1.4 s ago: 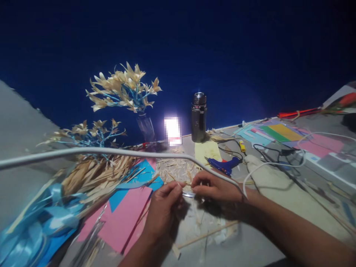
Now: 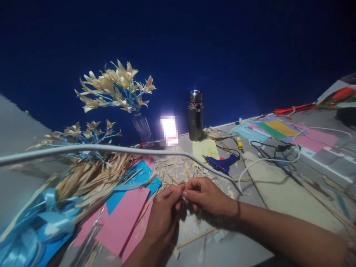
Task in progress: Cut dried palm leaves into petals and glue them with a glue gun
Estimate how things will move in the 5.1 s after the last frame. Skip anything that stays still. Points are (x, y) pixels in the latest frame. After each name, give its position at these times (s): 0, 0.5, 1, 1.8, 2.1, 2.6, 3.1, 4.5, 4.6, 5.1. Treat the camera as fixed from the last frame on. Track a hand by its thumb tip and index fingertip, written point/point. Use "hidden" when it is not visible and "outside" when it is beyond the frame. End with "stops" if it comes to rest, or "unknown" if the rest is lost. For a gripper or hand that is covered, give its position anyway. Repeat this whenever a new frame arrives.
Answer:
left hand: (184, 186)/(185, 194) (176, 193)/(178, 188) (183, 188)/(171, 209) unknown
right hand: (181, 195)/(187, 199) (184, 188)/(189, 192) (185, 189)/(190, 194) (187, 195)/(189, 198) (186, 197)/(189, 200) (188, 193)/(188, 196) (182, 189)/(187, 194) (187, 204)/(189, 204) (187, 204)/(189, 204) (189, 199)/(191, 201)

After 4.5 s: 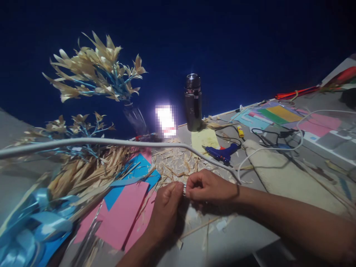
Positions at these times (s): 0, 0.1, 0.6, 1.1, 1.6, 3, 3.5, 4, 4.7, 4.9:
small dried palm leaf strip: (185, 190) (185, 189) (185, 187) (185, 189) (185, 186) (185, 188) (186, 194) (187, 189) (130, 181) (128, 177)
left hand: (183, 183)/(182, 201) (182, 183)/(182, 200) (182, 183)/(182, 199) (181, 184)/(182, 199) (182, 184)/(181, 194) (187, 189)/(183, 191) (191, 195)/(186, 196) (189, 191)/(185, 195) (140, 183)/(134, 193) (136, 181)/(132, 192)
right hand: (188, 197)/(190, 197) (187, 197)/(190, 197) (190, 192)/(192, 193) (187, 188)/(191, 196) (190, 188)/(188, 190) (188, 190)/(186, 191) (186, 195)/(189, 195) (184, 189)/(186, 188) (193, 152)/(196, 158) (198, 168)/(203, 171)

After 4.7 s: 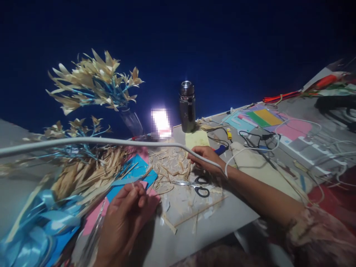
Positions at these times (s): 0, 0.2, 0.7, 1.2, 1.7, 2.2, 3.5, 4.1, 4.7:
small dried palm leaf strip: (134, 185) (132, 182) (145, 164) (154, 164) (149, 165) (148, 165) (161, 169) (159, 167) (160, 173)
left hand: (143, 187)/(138, 194) (140, 185)/(136, 194) (148, 168)/(146, 175) (158, 168)/(154, 173) (159, 167)/(158, 173) (154, 166)/(156, 173) (164, 166)/(159, 171) (160, 163)/(155, 168) (158, 166)/(157, 171)
right hand: (186, 157)/(189, 161) (191, 170)/(195, 172) (189, 142)/(190, 144) (216, 157)/(210, 153) (175, 146)/(176, 144) (174, 143)/(176, 141) (169, 171)/(174, 175) (165, 172)/(169, 169) (163, 170)/(166, 172)

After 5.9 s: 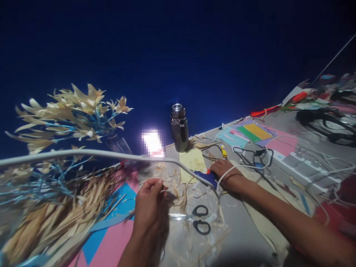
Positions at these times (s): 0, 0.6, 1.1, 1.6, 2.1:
small dried palm leaf strip: (164, 183) (174, 174) (172, 178) (175, 176) (175, 176)
blue hot glue gun: (207, 177) (212, 170) (210, 174) (207, 182) (206, 182)
left hand: (166, 180)/(160, 183) (174, 172)/(169, 175) stops

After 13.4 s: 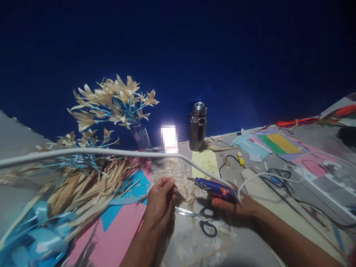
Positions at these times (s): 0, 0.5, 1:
blue hot glue gun: (215, 189) (213, 198) (216, 191)
right hand: (212, 205)/(209, 198) (209, 210)/(212, 207) (206, 201)/(206, 196)

